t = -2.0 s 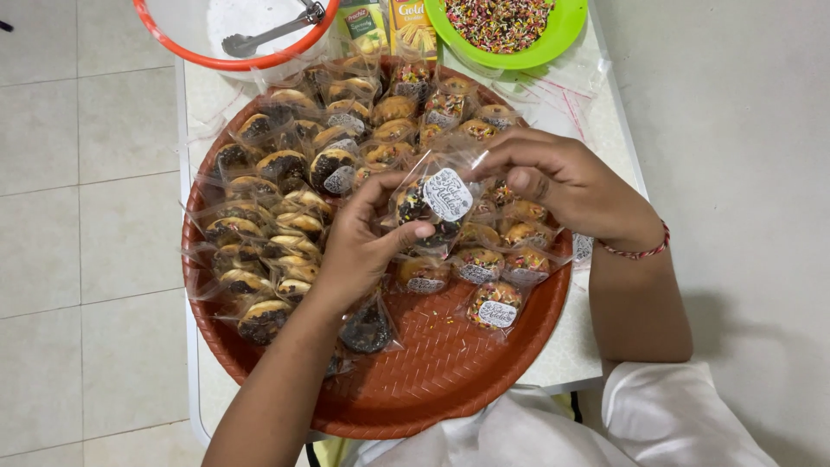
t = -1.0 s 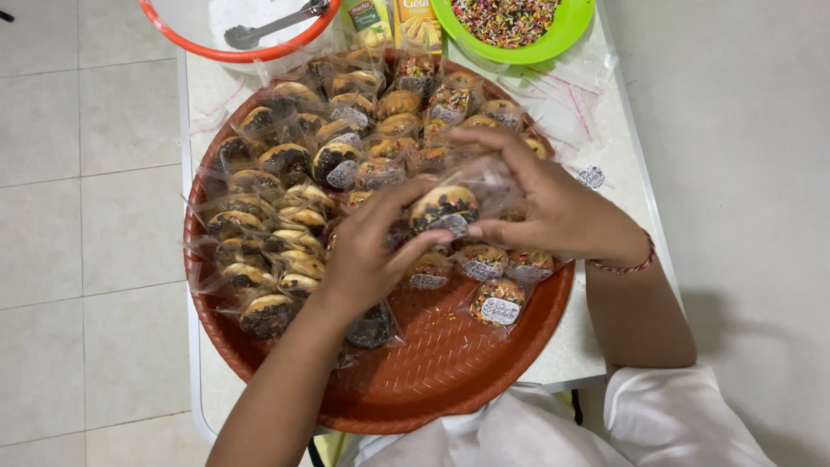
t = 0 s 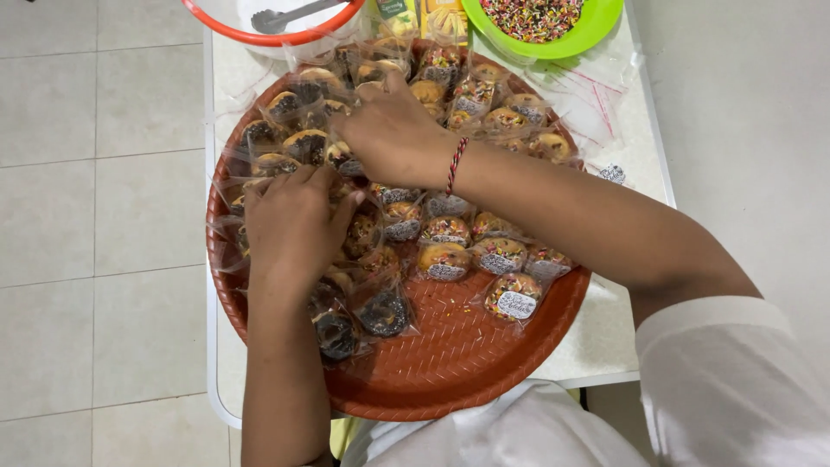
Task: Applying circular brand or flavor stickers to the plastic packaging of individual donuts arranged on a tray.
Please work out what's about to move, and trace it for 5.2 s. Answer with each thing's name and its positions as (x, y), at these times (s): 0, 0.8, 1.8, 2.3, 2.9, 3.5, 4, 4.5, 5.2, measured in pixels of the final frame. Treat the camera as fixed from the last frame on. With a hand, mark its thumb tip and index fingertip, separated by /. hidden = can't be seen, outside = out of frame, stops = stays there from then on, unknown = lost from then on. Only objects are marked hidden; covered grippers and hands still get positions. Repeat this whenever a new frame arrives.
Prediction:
bagged chocolate donut: hidden hidden (462, 166) (446, 168) (458, 189) (461, 199) (466, 207) (464, 205) (468, 196)
round white brand sticker: hidden hidden hidden hidden (649, 140) (554, 128) (533, 132) (513, 165) (487, 180)
left hand: (359, 195)/(333, 187) (266, 151)/(251, 111) (457, 174)/(460, 136) (440, 177)/(444, 151) (454, 198)/(459, 159) (453, 209)/(462, 170) (447, 215)/(457, 183) (439, 211)/(450, 189) (452, 204)/(463, 182)
right hand: (371, 150)/(347, 146) (347, 174)/(350, 177) (615, 181)/(606, 171) (590, 211)/(592, 190) (646, 125)/(646, 99) (559, 130)/(555, 121) (546, 114)/(544, 89) (527, 152)/(522, 117) (548, 113)/(516, 108)

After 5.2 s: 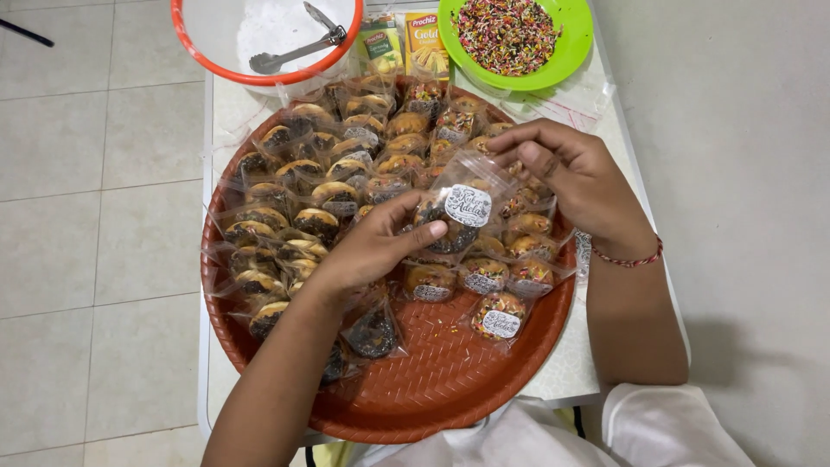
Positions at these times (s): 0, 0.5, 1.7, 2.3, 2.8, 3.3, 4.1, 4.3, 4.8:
bagged chocolate donut: (450, 221) (449, 214) (448, 227) (467, 228) (409, 167) (323, 187) hidden hidden hidden
bagged chocolate donut: (315, 224) (315, 224) (315, 224) (315, 224) hidden hidden hidden hidden (443, 189)
round white brand sticker: (467, 205) (459, 205) (450, 226) (470, 239) (408, 174) (321, 198) hidden hidden hidden
left hand: (435, 228)/(447, 207) (436, 222)/(447, 205) (444, 231)/(453, 219) (460, 255)/(458, 201) (303, 237)/(312, 209) (295, 260)/(301, 246) (315, 250)/(311, 244) (309, 222)/(305, 217) (438, 198)/(373, 126)
right hand: (519, 143)/(491, 139) (505, 170)/(473, 165) (489, 206)/(457, 195) (488, 243)/(461, 180) (430, 182)/(420, 145) (349, 199)/(327, 168) (351, 213)/(323, 189) (350, 198)/(326, 157) (455, 204)/(457, 141)

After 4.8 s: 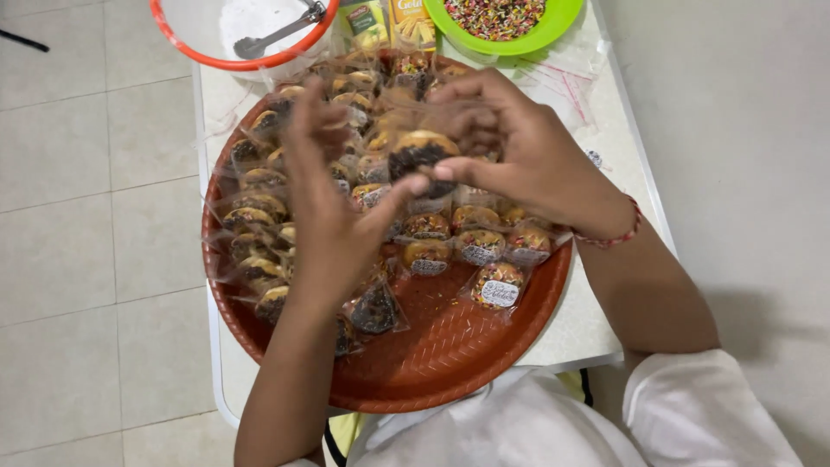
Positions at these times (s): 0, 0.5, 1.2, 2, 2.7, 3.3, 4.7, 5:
bagged chocolate donut: (421, 162) (412, 165) (422, 173) (435, 183) (434, 192) (429, 185) (431, 186) (434, 190)
round white brand sticker: hidden hidden hidden (586, 112) (482, 163) (452, 173) (444, 183) (440, 188)
left hand: (418, 172)/(341, 101) (408, 170)/(402, 157) (413, 174)/(409, 166) (431, 189)/(430, 181) (432, 188)/(429, 169) (429, 185)/(428, 171) (434, 185)/(428, 171) (437, 189)/(432, 172)
right hand: (436, 177)/(433, 111) (604, 176)/(599, 163) (581, 201)/(582, 181) (589, 104)/(581, 96) (495, 151)/(494, 132) (498, 118)/(473, 127) (496, 138)/(461, 167) (492, 144)/(457, 165)

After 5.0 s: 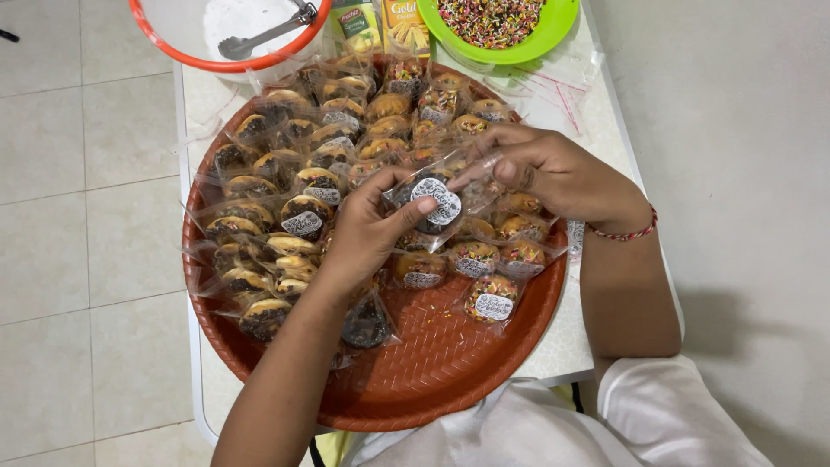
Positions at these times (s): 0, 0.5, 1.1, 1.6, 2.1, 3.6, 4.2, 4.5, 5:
bagged chocolate donut: (429, 201) (426, 192) (392, 157) hidden hidden (287, 234) stops
bagged dark chocolate donut: (366, 323) (366, 323) (366, 323) (366, 323) (366, 323) (337, 324) (351, 352) (337, 351) (328, 336)
round white brand sticker: (436, 201) (430, 197) (396, 166) hidden hidden hidden hidden hidden hidden
left hand: (433, 202)/(427, 183) (427, 199)/(420, 184) (289, 245)/(297, 212) (307, 276)/(307, 261) (286, 297)/(290, 275) (306, 371)/(305, 369) (272, 290)/(270, 288) (269, 246)/(275, 236) (257, 229)/(258, 224)
right hand: (491, 159)/(454, 178) (474, 200)/(466, 107) (422, 172)/(403, 117) (307, 209)/(272, 195) (317, 228)/(274, 215) (367, 335)/(355, 304) (402, 357)/(370, 342) (369, 352)/(358, 350) (372, 326)/(363, 301)

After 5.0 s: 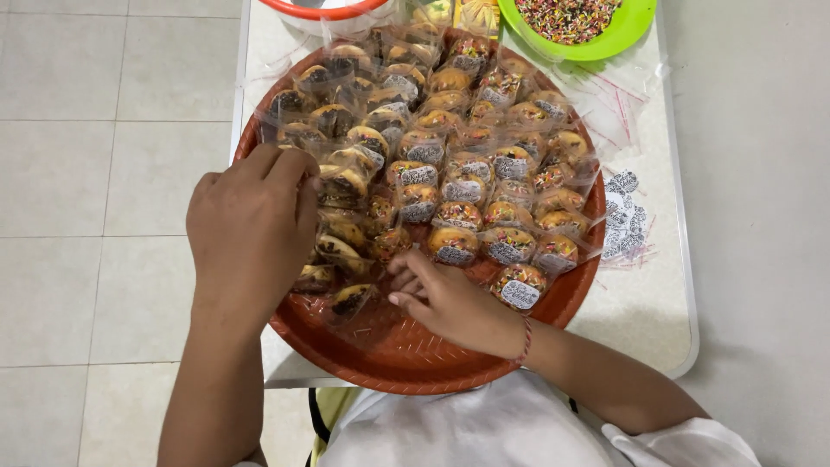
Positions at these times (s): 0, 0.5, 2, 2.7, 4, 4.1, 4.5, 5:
bagged chocolate donut with white flecks: hidden (462, 229) (483, 160) (495, 196) (496, 186) (496, 186) (496, 188) (503, 185)
round white brand sticker: hidden hidden (669, 212) (563, 165) (526, 172) (524, 173) (508, 186) (508, 193)
left hand: (307, 179)/(309, 175) (490, 251)/(446, 166) (479, 180)/(482, 142) (485, 209)/(489, 168) (483, 204)/(475, 152) (483, 205)/(476, 152) (486, 205)/(489, 163) (489, 210)/(493, 168)
right hand: (396, 299)/(391, 273) (475, 249)/(487, 212) (685, 204)/(670, 196) (580, 157)/(579, 139) (640, 106)/(550, 151) (639, 109)/(544, 155) (626, 131)/(544, 148) (572, 178)/(552, 138)

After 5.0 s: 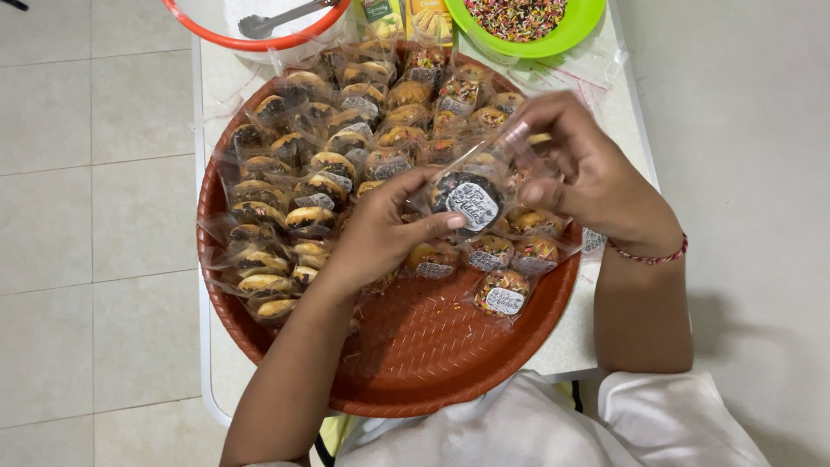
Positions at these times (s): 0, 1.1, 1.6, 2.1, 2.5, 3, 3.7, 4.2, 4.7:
bagged chocolate donut with white flecks: (466, 198) (292, 218) (289, 213) (297, 182) (298, 224) (268, 232) (296, 243) (301, 246) (307, 249)
bagged chocolate donut: hidden hidden hidden hidden hidden hidden hidden (337, 240) (455, 208)
round white brand sticker: (472, 205) (298, 228) (301, 208) (304, 190) (303, 231) (274, 240) hidden hidden (310, 256)
left hand: (457, 223)/(457, 180) (320, 300)/(310, 281) (326, 294)/(307, 279) (315, 242)/(305, 229) (307, 277)/(303, 269) (297, 295)/(301, 273) (297, 289)/(300, 267) (307, 232)/(310, 222) (340, 331)/(316, 257)
right hand: (527, 188)/(505, 147) (314, 230)/(283, 192) (317, 199)/(285, 193) (326, 188)/(289, 164) (332, 227)/(286, 203) (294, 226)/(258, 209) (328, 244)/(299, 232) (342, 259)/(306, 209) (474, 232)/(475, 193)

